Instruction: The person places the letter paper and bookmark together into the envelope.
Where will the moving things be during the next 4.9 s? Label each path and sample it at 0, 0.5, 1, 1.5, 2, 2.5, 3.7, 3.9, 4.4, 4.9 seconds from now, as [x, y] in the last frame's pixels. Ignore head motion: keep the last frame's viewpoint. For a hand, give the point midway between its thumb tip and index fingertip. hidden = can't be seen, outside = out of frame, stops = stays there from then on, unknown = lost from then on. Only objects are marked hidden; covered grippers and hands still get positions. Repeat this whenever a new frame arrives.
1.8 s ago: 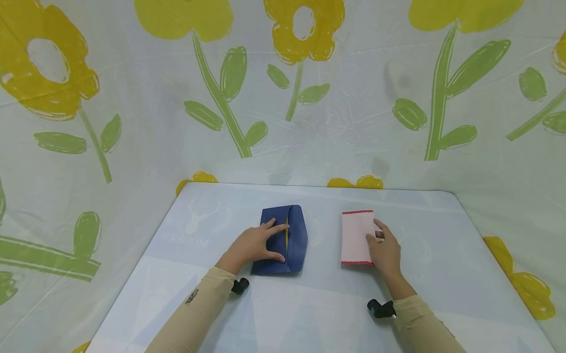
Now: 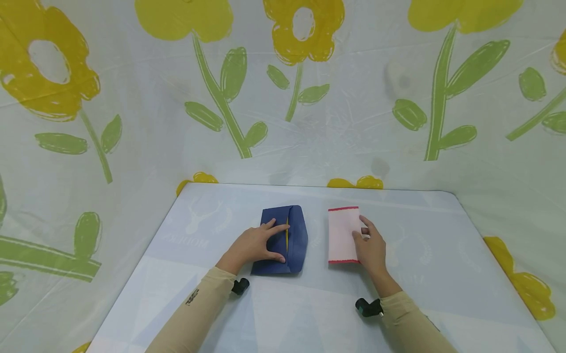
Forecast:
folded pink letter paper with red edges and bookmark: [344, 235] [340, 235] [335, 235] [329, 234] [323, 234] [317, 235] [308, 235] [304, 235] [301, 236] [299, 237]
right hand: [358, 224] [353, 224] [348, 224] [341, 222] [335, 222] [329, 223] [318, 223] [316, 223] [311, 223] [308, 226]

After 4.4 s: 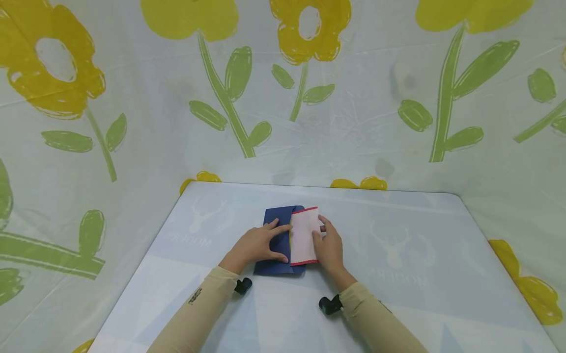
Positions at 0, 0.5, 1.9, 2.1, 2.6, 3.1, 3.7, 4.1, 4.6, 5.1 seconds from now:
folded pink letter paper with red edges and bookmark: [304, 236] [302, 238] [298, 239] [297, 240] [296, 240] [296, 240] stops
right hand: [315, 224] [311, 226] [303, 231] [300, 231] [302, 230] [299, 231] [294, 231] stops

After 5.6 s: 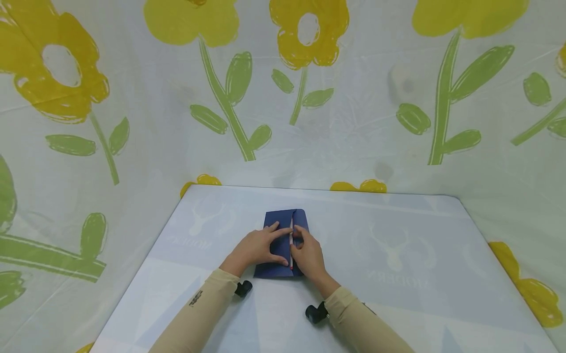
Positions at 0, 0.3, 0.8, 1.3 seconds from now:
right hand: [291, 236] [291, 236] [294, 234] [304, 232]

